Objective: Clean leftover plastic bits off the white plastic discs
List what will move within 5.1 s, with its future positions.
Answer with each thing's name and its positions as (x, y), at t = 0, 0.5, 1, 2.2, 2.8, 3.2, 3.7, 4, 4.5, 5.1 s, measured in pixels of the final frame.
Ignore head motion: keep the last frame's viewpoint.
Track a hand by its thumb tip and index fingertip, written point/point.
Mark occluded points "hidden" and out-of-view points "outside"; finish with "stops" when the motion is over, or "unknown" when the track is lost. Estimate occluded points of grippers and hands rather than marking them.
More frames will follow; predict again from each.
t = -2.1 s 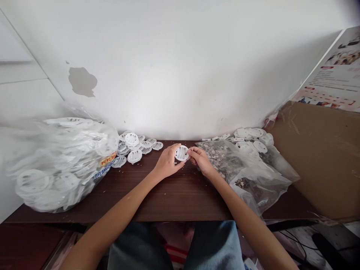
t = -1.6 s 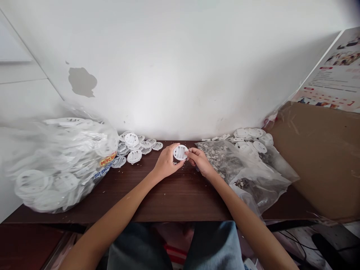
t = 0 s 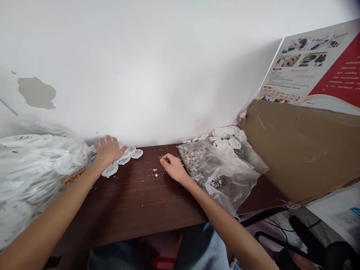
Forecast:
white plastic disc: hidden hidden (187, 140) (167, 138) (150, 149) (150, 151) (155, 151) (155, 152) (151, 155) (157, 159)
thin blue-handled tool: (164, 159) (155, 171) (154, 172) (155, 171) (153, 172) (159, 173) (166, 175) stops
left hand: (128, 145)/(115, 141) (179, 142)/(182, 142) (185, 140)/(187, 141) (166, 136)/(166, 137) (150, 149)/(150, 149) (150, 151)/(149, 149) (156, 155)/(155, 148) (159, 158)/(156, 149) (153, 153)/(150, 153) (150, 154)/(160, 154)
right hand: (161, 160)/(163, 164) (155, 174)/(158, 174) (154, 176)/(155, 173) (155, 173)/(158, 173) (156, 173)/(157, 176) (158, 170)/(160, 170) (181, 162)/(181, 164) (181, 162)/(180, 163) (181, 163)/(182, 165) (169, 154)/(170, 155)

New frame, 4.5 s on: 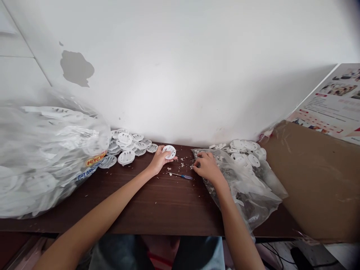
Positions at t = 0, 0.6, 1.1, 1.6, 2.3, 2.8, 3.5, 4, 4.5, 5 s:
white plastic disc: (169, 152) (175, 158) (179, 157) (180, 161) (178, 162) stops
left hand: (172, 151)/(167, 150) (169, 151)/(178, 154) (181, 161)/(179, 154) (175, 154)/(183, 163) (175, 153)/(182, 162) (174, 170)/(179, 159) (173, 154)/(181, 162) stops
right hand: (196, 166)/(196, 169) (189, 155)/(189, 157) (186, 156)/(188, 153) (185, 158)/(184, 155) (184, 159)/(182, 157) (198, 151)/(197, 149) (184, 160)/(180, 158) stops

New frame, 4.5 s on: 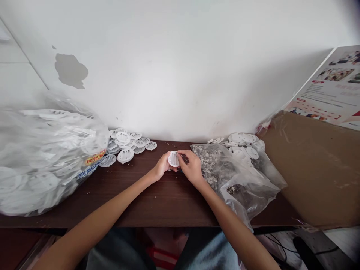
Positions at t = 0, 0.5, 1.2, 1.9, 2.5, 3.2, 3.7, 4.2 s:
left hand: (172, 152)/(177, 158) (172, 152)/(178, 159) (171, 151)/(179, 153) (168, 148)/(178, 155) (177, 156)/(176, 158) stops

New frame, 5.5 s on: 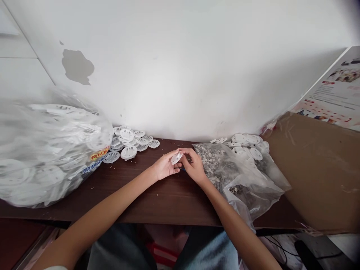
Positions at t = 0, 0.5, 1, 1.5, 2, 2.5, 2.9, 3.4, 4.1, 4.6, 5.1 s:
white plastic disc: (177, 157) (167, 146) (169, 147) (171, 154) (171, 155) stops
thin blue-handled tool: (182, 169) (178, 169) (179, 156) (179, 158) (179, 160) (177, 160) (177, 160) stops
left hand: (179, 150)/(181, 155) (171, 145)/(167, 144) (172, 148)/(170, 146) (172, 157)/(173, 154) (173, 158)/(174, 156) (173, 158)/(175, 156) (173, 160)/(175, 156) stops
right hand: (183, 155)/(180, 154) (176, 170)/(176, 168) (182, 157)/(180, 158) (178, 160)/(176, 162) (177, 160)/(177, 164) (177, 160)/(177, 164) (176, 161)/(178, 166) stops

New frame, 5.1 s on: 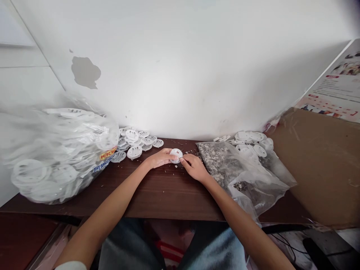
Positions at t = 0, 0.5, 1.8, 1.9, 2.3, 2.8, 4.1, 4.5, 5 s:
white plastic disc: (176, 155) (176, 154) (175, 156) (176, 156) (176, 154) (176, 154) (172, 148) (172, 146) (173, 148)
thin blue-handled tool: (183, 160) (183, 159) (184, 160) (184, 160) (185, 158) (185, 158) (197, 145) (191, 153) (188, 154)
left hand: (178, 159)/(180, 156) (178, 159)/(180, 155) (179, 160)/(179, 155) (179, 160)/(179, 155) (179, 158)/(180, 154) (181, 158)/(181, 155) (178, 150)/(176, 148) (177, 147)/(175, 145) (177, 147)/(175, 145)
right hand: (180, 159)/(183, 166) (180, 159)/(182, 166) (180, 160)/(183, 167) (180, 160)/(183, 167) (180, 158)/(184, 165) (181, 158)/(182, 164) (193, 146)/(191, 149) (194, 156)/(191, 157) (188, 160)/(186, 160)

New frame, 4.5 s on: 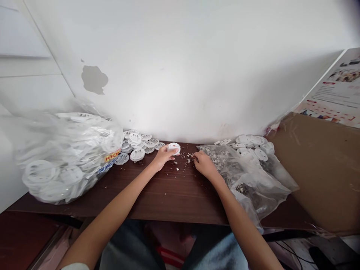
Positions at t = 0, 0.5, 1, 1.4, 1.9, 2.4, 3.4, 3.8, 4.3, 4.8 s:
white plastic disc: (174, 149) (175, 151) (178, 152) (187, 160) (186, 159) (185, 160) stops
thin blue-handled tool: (193, 156) (190, 157) (197, 152) (204, 150) (202, 153) (199, 153) (195, 154) stops
left hand: (179, 150)/(177, 147) (179, 150)/(177, 148) (181, 156)/(183, 150) (184, 162)/(188, 163) (183, 161)/(187, 161) (181, 162)/(183, 159) stops
right hand: (196, 159)/(192, 160) (190, 163)/(187, 163) (191, 157)/(194, 158) (192, 153)/(192, 152) (189, 153)/(188, 152) (187, 155)/(188, 155) (185, 158)/(185, 158) (186, 158)/(185, 158) (184, 160)/(184, 159) (186, 157)/(186, 159)

